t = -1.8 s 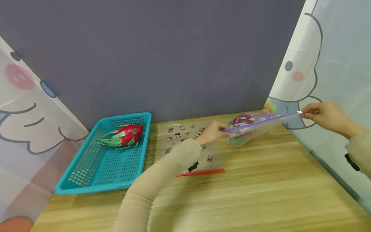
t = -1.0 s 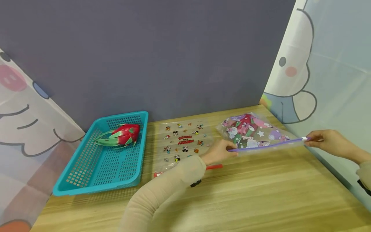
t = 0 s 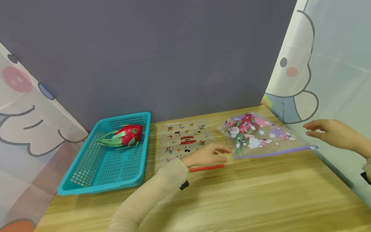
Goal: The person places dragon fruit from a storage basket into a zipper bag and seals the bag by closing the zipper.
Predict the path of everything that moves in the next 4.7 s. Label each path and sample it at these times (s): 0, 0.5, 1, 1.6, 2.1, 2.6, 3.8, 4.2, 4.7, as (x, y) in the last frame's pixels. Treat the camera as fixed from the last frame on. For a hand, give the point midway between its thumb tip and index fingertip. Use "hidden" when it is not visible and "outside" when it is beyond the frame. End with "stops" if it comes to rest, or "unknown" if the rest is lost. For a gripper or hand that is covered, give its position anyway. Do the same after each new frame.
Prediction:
red-zipper clear Mickey bag: (188, 142) (188, 142) (188, 142) (188, 142) (188, 144) (187, 145) (189, 138) (191, 139) (192, 130)
left hand: (232, 158) (181, 154) (154, 161) (157, 166) (164, 170) (168, 170) (180, 147) (180, 144) (172, 145)
right hand: (310, 131) (240, 125) (191, 162) (195, 174) (195, 170) (195, 169) (191, 150) (195, 134) (209, 109)

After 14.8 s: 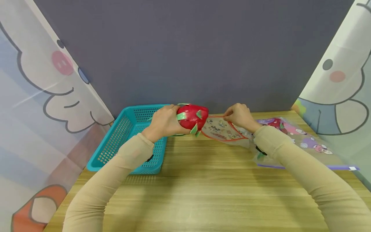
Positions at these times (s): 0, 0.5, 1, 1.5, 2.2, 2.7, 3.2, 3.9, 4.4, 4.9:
red-zipper clear Mickey bag: (222, 130) (229, 133) (234, 134) (231, 133) (227, 133) (226, 132) (227, 131) (223, 131) stops
red and green dragon fruit: (188, 119) (202, 121) (210, 124) (210, 132) (211, 130) (214, 131) (216, 129) (215, 130) stops
left hand: (185, 121) (199, 124) (206, 127) (206, 134) (207, 133) (211, 130) (213, 130) (212, 127) (212, 133) (213, 136)
right hand: (225, 118) (223, 118) (229, 115) (221, 116) (213, 117) (212, 117) (214, 116) (212, 114) (213, 112) (216, 110)

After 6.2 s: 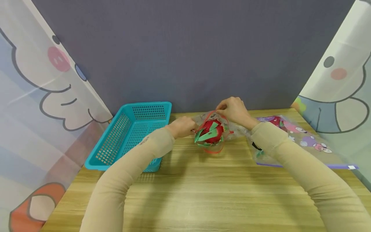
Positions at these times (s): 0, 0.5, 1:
right hand: (217, 111) (224, 113) (239, 128)

